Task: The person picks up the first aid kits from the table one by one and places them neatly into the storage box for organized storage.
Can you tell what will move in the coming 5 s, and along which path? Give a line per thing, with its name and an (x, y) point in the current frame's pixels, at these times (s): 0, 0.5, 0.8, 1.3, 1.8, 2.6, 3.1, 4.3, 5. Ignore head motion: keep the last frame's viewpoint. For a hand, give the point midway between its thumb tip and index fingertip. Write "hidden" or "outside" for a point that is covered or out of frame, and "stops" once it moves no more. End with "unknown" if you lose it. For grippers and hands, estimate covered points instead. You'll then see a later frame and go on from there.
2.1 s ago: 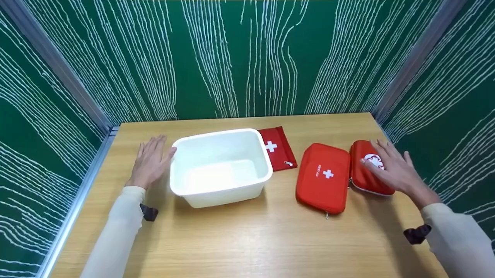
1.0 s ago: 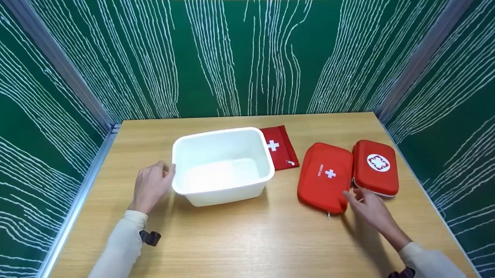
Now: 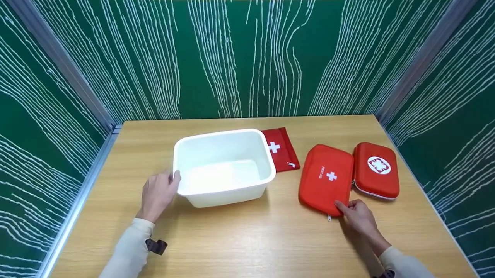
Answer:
large red soft first aid bag: (326, 179) (326, 179) (327, 178) (329, 172) (335, 168) (344, 143) (337, 136) (294, 130) (270, 138)
right hand: (351, 204) (351, 203) (360, 195) (366, 184) (374, 178) (390, 157) (386, 148) (349, 127) (323, 124)

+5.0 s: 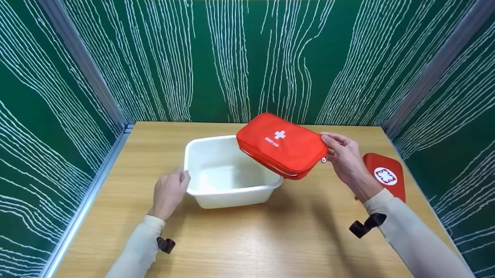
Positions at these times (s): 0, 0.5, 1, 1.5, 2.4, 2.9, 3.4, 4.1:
large red soft first aid bag: (280, 144) (262, 150) (248, 155) (241, 159) (227, 163) (225, 165) (223, 166) (233, 174)
right hand: (332, 133) (310, 132) (294, 132) (282, 131) (260, 132) (254, 134) stops

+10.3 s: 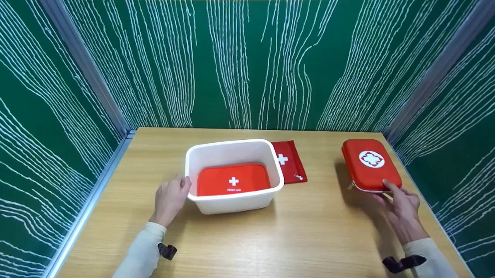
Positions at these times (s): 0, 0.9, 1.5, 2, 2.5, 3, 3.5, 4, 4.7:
red hard first aid case with round emblem: (370, 165) (339, 150) (307, 148) (282, 151) (261, 157) (244, 163) (233, 167) (228, 169) (230, 178)
right hand: (400, 179) (379, 163) (350, 153) (327, 149) (305, 149) (285, 150) (270, 150) (261, 151) (277, 140)

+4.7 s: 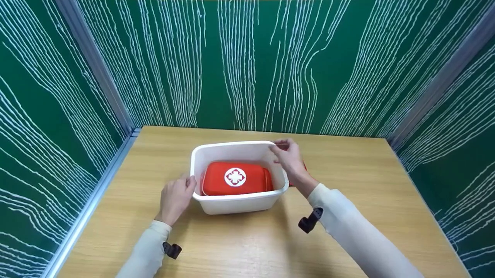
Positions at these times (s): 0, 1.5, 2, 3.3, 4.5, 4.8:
flat red first aid zip pouch: (298, 165) (298, 165) (296, 163) (310, 165) (330, 162) (332, 162)
right hand: (283, 143) (313, 181) (312, 183) (328, 174) (349, 162) (351, 156)

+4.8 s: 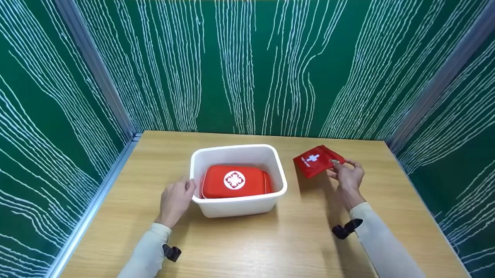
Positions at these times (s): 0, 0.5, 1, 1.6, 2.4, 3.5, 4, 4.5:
flat red first aid zip pouch: (317, 161) (318, 152) (318, 141) (311, 136) (285, 135) (244, 150) (229, 157) hidden
right hand: (349, 159) (353, 148) (355, 137) (350, 131) (326, 125) (280, 130) (265, 138) unknown

